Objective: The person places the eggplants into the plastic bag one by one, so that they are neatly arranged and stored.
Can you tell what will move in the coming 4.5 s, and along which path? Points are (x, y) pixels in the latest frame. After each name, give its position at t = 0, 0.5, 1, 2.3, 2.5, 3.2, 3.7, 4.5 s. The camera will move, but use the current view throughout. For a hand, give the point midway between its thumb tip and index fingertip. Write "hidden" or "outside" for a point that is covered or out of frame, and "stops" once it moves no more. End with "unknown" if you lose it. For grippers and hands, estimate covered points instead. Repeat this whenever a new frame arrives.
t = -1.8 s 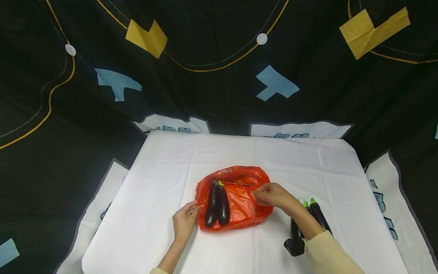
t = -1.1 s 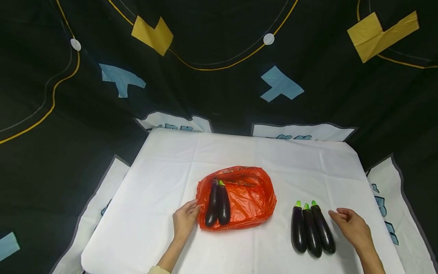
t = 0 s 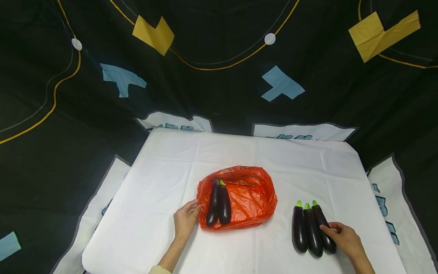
dark purple eggplant: (324, 227) (324, 227) (325, 227) (326, 221) (325, 220) (321, 217) (315, 211) (296, 198)
right hand: (319, 223) (320, 224) (320, 224) (321, 218) (320, 217) (316, 214) (310, 208) (290, 196)

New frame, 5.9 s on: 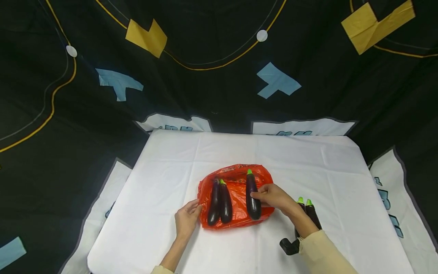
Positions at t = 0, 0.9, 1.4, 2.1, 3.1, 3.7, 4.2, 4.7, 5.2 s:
dark purple eggplant: (253, 195) (240, 198) (237, 199) stops
right hand: (249, 195) (235, 198) (231, 199) stops

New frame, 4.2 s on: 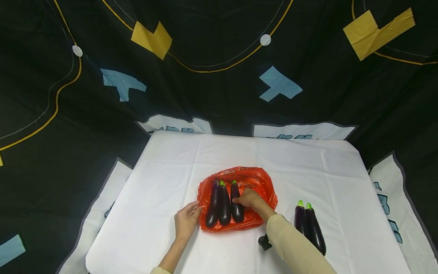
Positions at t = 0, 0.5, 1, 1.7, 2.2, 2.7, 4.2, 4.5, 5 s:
right hand: (231, 200) (232, 201) (232, 200) (234, 198) (237, 197) (251, 188) (307, 223) stops

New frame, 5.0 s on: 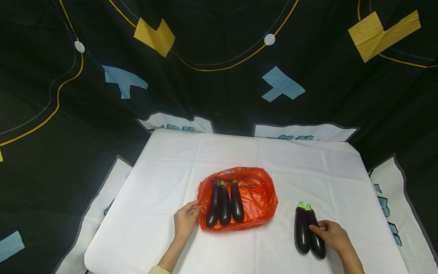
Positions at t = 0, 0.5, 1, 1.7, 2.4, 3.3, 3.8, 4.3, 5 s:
dark purple eggplant: (314, 231) (314, 231) (316, 230) (317, 227) (314, 224) (299, 217) (289, 210) (275, 203) (253, 197)
right hand: (307, 224) (308, 224) (310, 224) (312, 219) (308, 216) (292, 209) (282, 204) (268, 197) (247, 194)

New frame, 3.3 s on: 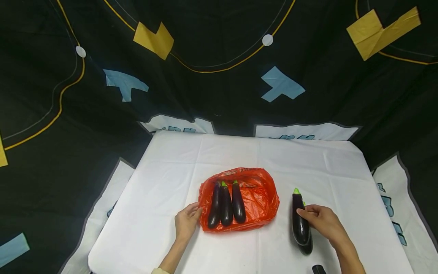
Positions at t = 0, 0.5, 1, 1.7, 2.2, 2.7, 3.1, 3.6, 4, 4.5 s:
dark purple eggplant: (300, 217) (289, 210) (275, 204) (253, 198) (250, 199) stops
right hand: (294, 209) (283, 204) (269, 198) (248, 194) (245, 196) (243, 196) (241, 196) stops

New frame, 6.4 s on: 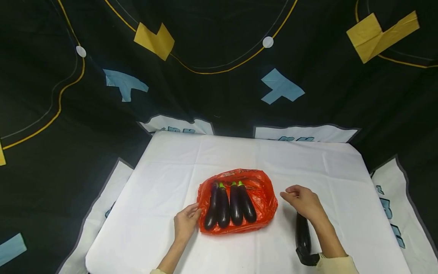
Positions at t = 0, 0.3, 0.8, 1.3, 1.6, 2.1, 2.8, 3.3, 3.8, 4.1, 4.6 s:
dark purple eggplant: (302, 230) (302, 230) (301, 229) (301, 229) (302, 230) (303, 230) (303, 224) (300, 221) (294, 214) (290, 208) (278, 198)
right hand: (278, 193) (302, 208) (296, 223) (296, 224) (297, 224) (297, 223) (296, 217) (294, 212) (289, 206) (284, 200) (271, 192)

